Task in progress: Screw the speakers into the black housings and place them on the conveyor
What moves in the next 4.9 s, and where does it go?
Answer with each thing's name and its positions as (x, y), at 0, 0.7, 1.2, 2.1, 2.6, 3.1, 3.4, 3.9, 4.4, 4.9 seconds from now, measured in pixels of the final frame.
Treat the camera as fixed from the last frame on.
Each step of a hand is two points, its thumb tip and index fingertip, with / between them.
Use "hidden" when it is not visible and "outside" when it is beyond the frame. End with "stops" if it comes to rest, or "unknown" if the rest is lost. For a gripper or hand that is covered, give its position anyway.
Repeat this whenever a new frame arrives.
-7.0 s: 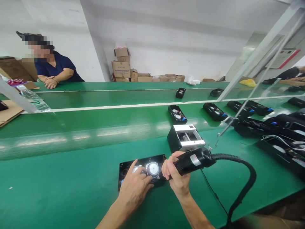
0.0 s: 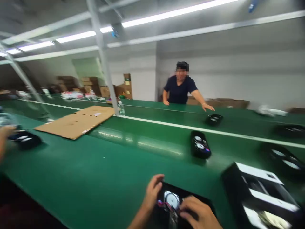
black housing with two speakers: (180, 207) (186, 208) (185, 210) (187, 213) (185, 199) (186, 197) (186, 195) (187, 195) (188, 197) (189, 200)
left hand: (165, 182)/(166, 178) (172, 192)/(173, 195) (166, 224)/(173, 209) (171, 224)/(173, 216) (175, 210)/(171, 197) (176, 206)/(171, 194) (178, 206)/(172, 192) (178, 204)/(171, 191) (178, 207)/(172, 194) (177, 214)/(173, 202)
right hand: (185, 212)/(182, 216) (185, 209)/(178, 200) (192, 223)/(180, 223) outside/(176, 213) (183, 209)/(177, 197) (181, 207)/(180, 199) (182, 205)/(183, 198) (179, 205)/(184, 199) (179, 209)/(182, 201) (181, 212)/(181, 206)

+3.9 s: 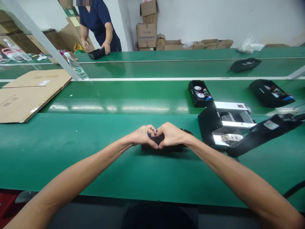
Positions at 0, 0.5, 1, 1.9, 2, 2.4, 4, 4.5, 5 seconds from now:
black electric screwdriver: (262, 135) (262, 135) (262, 135) (265, 144) (269, 144) (302, 146) hidden (241, 144) (265, 156)
black housing with two speakers: (166, 140) (167, 141) (168, 142) (165, 151) stops
left hand: (159, 149)/(152, 141) (158, 151)/(153, 143) (158, 155)/(154, 148) (172, 162)/(173, 157) (172, 160)/(172, 158) (172, 159)/(172, 159) (176, 159)/(170, 164) (173, 160)/(168, 158) (173, 161)/(171, 160)
right hand: (159, 148)/(163, 143) (159, 151)/(162, 145) (162, 152)/(161, 149) (237, 139)/(245, 134) (241, 140)/(248, 134) (262, 137)/(273, 140) unknown

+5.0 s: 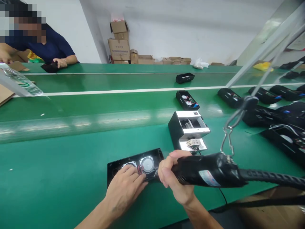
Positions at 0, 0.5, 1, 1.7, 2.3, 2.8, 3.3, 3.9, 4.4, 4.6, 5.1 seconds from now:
black electric screwdriver: (203, 170) (180, 165) (209, 168) (206, 147) (227, 172) (194, 167) (194, 165) (211, 176) (222, 164) (211, 154) (218, 159)
left hand: (146, 180)/(145, 179) (145, 180)/(143, 181) (130, 188)/(137, 172) (128, 181)/(127, 178) (130, 184)/(131, 180) (139, 176)/(139, 181) (138, 176)/(138, 184) (136, 176)/(136, 186) (139, 177)/(138, 187) (138, 175)/(138, 185) (134, 162)/(133, 170)
right hand: (165, 169)/(169, 157) (152, 168)/(157, 158) (172, 167)/(179, 154) (213, 149)/(198, 136) (270, 182)/(209, 154) (211, 166)/(176, 165) (209, 166)/(176, 164) (247, 188)/(202, 173) (260, 172)/(205, 153) (239, 159)/(202, 147) (255, 155)/(204, 142)

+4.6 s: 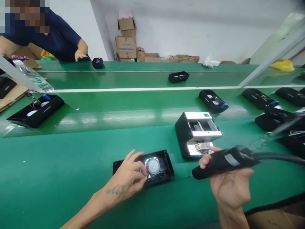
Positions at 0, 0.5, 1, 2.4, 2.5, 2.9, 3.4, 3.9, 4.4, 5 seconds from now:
black electric screwdriver: (225, 162) (234, 168) (189, 160) (181, 154) (180, 152) (185, 153) (195, 149) (188, 141) (193, 140) (186, 142)
left hand: (143, 176)/(142, 186) (139, 163)/(138, 171) (147, 186)/(139, 186) (146, 184)/(137, 183) (146, 184)/(136, 183) (145, 181)/(136, 180) (139, 172)/(146, 168) (142, 174)/(144, 169) (139, 176)/(141, 174) (139, 176)/(142, 176)
right hand: (260, 170)/(214, 152) (283, 168)/(218, 148) (233, 151)/(175, 149) (213, 142)/(168, 135) (209, 140)/(165, 135) (223, 143)/(168, 133) (240, 138)/(184, 138) (233, 126)/(183, 128) (244, 129)/(190, 128) (230, 128)/(181, 129)

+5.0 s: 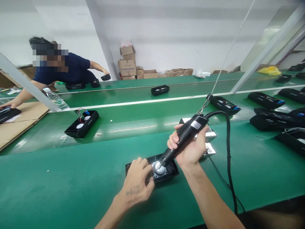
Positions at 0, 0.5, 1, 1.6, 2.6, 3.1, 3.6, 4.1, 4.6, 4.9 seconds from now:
black electric screwdriver: (184, 139) (178, 139) (171, 139) (168, 138) (171, 133) (218, 146) (215, 142) stops
black housing with two speakers: (152, 170) (152, 171) (151, 172) (153, 172) (153, 172) (152, 170) (153, 172) (154, 171) (155, 172) (156, 165)
left hand: (149, 177)/(151, 176) (151, 178)/(152, 178) (151, 178)/(151, 178) (152, 177)/(153, 176) (151, 174)/(152, 175) (149, 172)/(155, 157) (144, 190)/(145, 170) (141, 188)/(145, 182) (143, 188)/(148, 184) (145, 184)/(145, 178)
right hand: (213, 125)/(179, 129) (203, 123)/(172, 131) (193, 122)/(164, 132) (187, 121)/(160, 132) (192, 117)/(165, 125) (218, 144)/(224, 137) (157, 170)/(149, 174) (163, 182)/(154, 187) (158, 186)/(150, 189) (153, 180)/(148, 179)

